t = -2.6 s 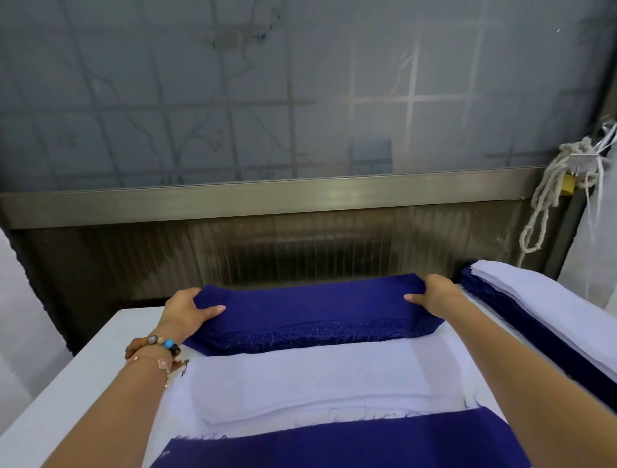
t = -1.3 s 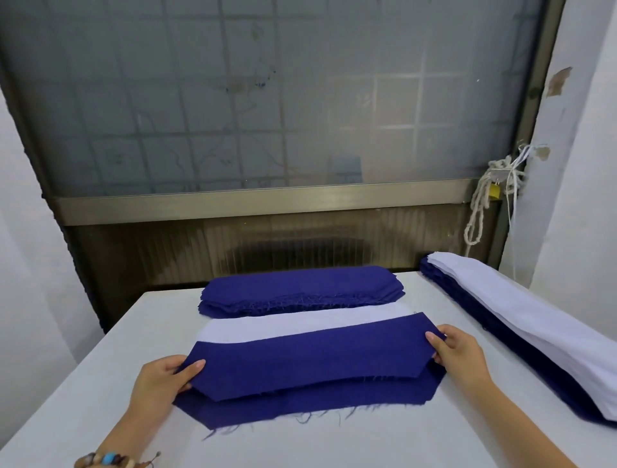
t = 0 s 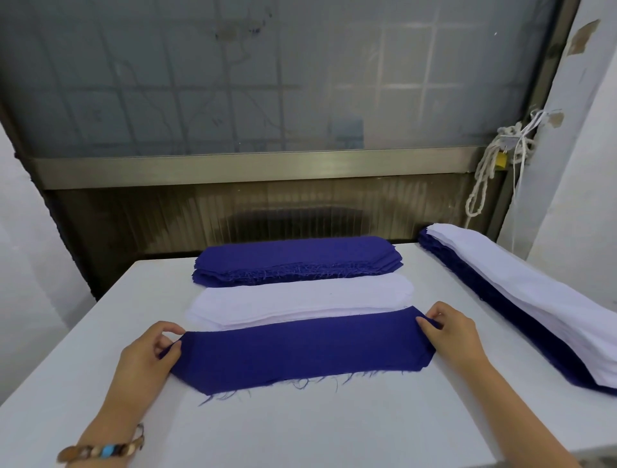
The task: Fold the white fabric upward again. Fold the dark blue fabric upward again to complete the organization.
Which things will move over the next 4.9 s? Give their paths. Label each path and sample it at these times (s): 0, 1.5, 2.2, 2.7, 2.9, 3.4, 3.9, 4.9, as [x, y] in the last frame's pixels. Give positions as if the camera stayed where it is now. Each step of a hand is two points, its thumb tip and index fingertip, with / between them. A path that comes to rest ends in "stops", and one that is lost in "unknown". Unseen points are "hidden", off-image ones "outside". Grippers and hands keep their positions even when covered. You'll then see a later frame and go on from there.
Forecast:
left hand: [177, 345]/[185, 336] [180, 352]/[189, 342] [213, 360]/[209, 356] [278, 290]/[280, 289] [297, 289]/[294, 293] [296, 291]/[292, 291] [300, 291]/[294, 297] [301, 296]/[293, 293]
right hand: [422, 321]/[430, 329] [422, 326]/[417, 320] [402, 329]/[401, 329] [347, 286]/[342, 282] [313, 290]/[312, 287] [309, 292]/[313, 287] [306, 292]/[304, 286] [311, 303]/[310, 289]

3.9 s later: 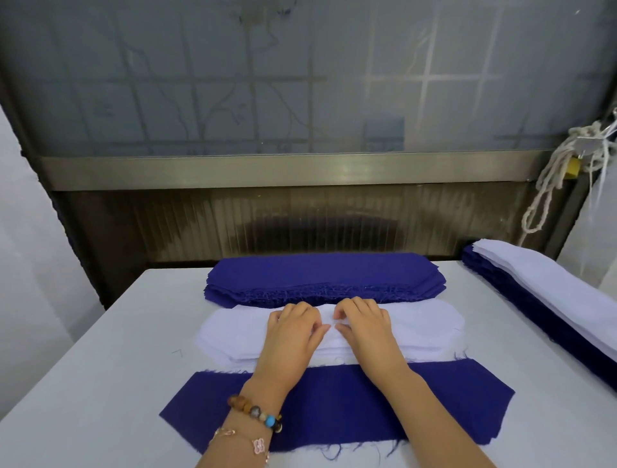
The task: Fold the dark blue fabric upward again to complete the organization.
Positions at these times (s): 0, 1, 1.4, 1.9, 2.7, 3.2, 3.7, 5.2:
thin white fabric piece: [330, 325] [331, 322] [330, 325] [332, 324] [333, 326] [334, 325] [339, 363] [339, 398]
left hand: [328, 320]/[320, 326] [329, 326]/[319, 322] [286, 308]/[277, 315] [242, 307]/[239, 306] [229, 310]/[225, 318] [223, 303]/[217, 307] [208, 344]/[194, 363] [202, 374]/[198, 387]
right hand: [334, 319]/[332, 312] [340, 334]/[339, 316] [389, 316]/[390, 305] [423, 309]/[414, 308] [437, 304]/[451, 302] [458, 297]/[457, 294] [483, 332]/[481, 337] [478, 359]/[480, 366]

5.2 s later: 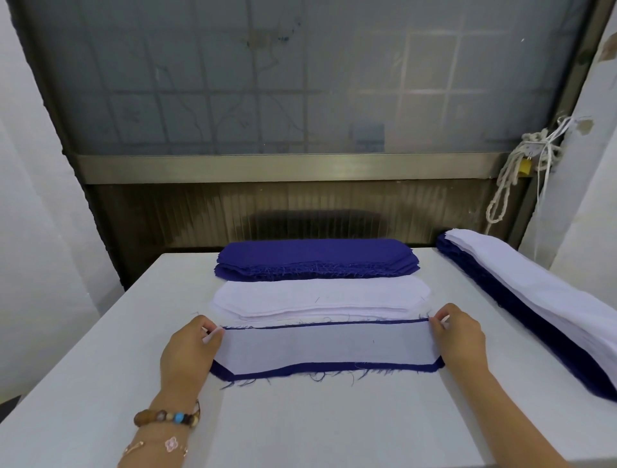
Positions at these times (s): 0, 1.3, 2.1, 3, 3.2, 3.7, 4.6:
left hand: [217, 328]/[214, 337] [270, 292]/[274, 284] [318, 287]/[310, 289] [317, 288]/[310, 288] [320, 293]/[312, 294] [311, 288]/[313, 276] [295, 283]/[290, 286]
right hand: [437, 318]/[439, 324] [386, 287]/[381, 280] [332, 289]/[338, 289] [334, 287]/[337, 282] [334, 288]/[338, 287] [333, 286]/[337, 283] [388, 282]/[391, 277]

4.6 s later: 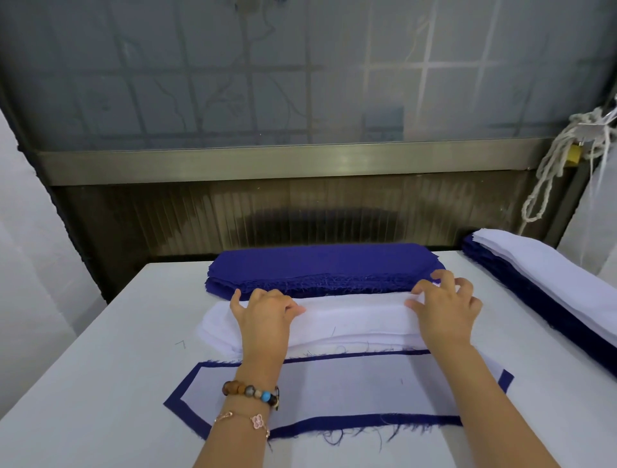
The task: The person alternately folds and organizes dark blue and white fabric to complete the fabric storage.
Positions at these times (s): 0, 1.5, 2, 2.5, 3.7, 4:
thin white fabric piece: [342, 315] [342, 315] [341, 314] [342, 307] [342, 375] [340, 376]
left hand: [300, 302]/[294, 305] [293, 305]/[273, 305] [246, 298]/[233, 306] [234, 284]/[230, 287] [217, 368]/[211, 367] [198, 372]/[199, 361]
right hand: [412, 298]/[415, 292] [415, 295]/[426, 295] [447, 296]/[463, 294] [461, 287]/[469, 294] [479, 359]/[482, 360] [484, 355]/[484, 360]

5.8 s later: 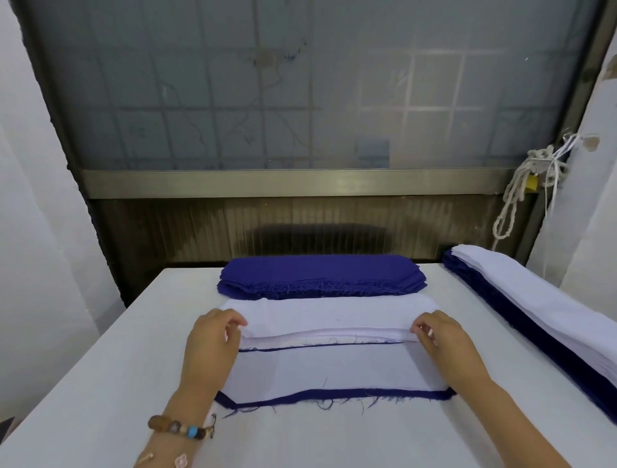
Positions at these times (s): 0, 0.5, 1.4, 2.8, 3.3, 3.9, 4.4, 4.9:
dark blue fabric piece: [321, 269] [321, 269] [321, 269] [322, 270] [322, 265] [321, 269] [323, 263] [330, 279]
left hand: [231, 327]/[246, 325] [294, 269]/[295, 253] [291, 264]/[287, 253] [305, 269]/[311, 263] [305, 262]/[305, 256] [244, 266]/[248, 263] [235, 257]/[234, 267] [227, 278]/[225, 287]
right hand: [418, 330]/[415, 334] [339, 268]/[333, 258] [326, 267]/[332, 249] [329, 265]/[331, 257] [335, 265]/[328, 257] [400, 266]/[390, 262] [411, 250]/[414, 252] [438, 277]/[440, 284]

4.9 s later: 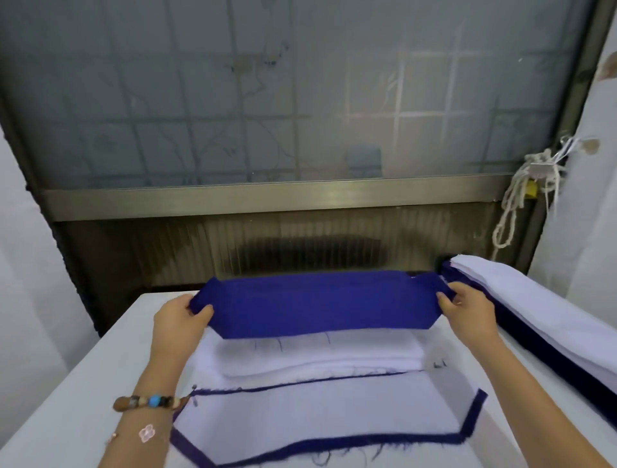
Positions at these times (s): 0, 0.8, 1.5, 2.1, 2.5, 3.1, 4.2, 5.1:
dark blue fabric piece: [323, 303] [329, 402] [329, 406] stops
left hand: [207, 307]/[204, 317] [197, 415]/[198, 404] [186, 417]/[191, 397] [174, 422]/[191, 397] [214, 424]/[223, 417] [237, 347]/[243, 346] [285, 283]/[280, 270] [290, 288]/[276, 272]
right hand: [440, 295]/[444, 304] [464, 381]/[467, 392] [463, 386]/[464, 369] [464, 385]/[460, 379] [441, 394]/[433, 392] [395, 332]/[391, 337] [311, 286]/[317, 276] [312, 287]/[315, 264]

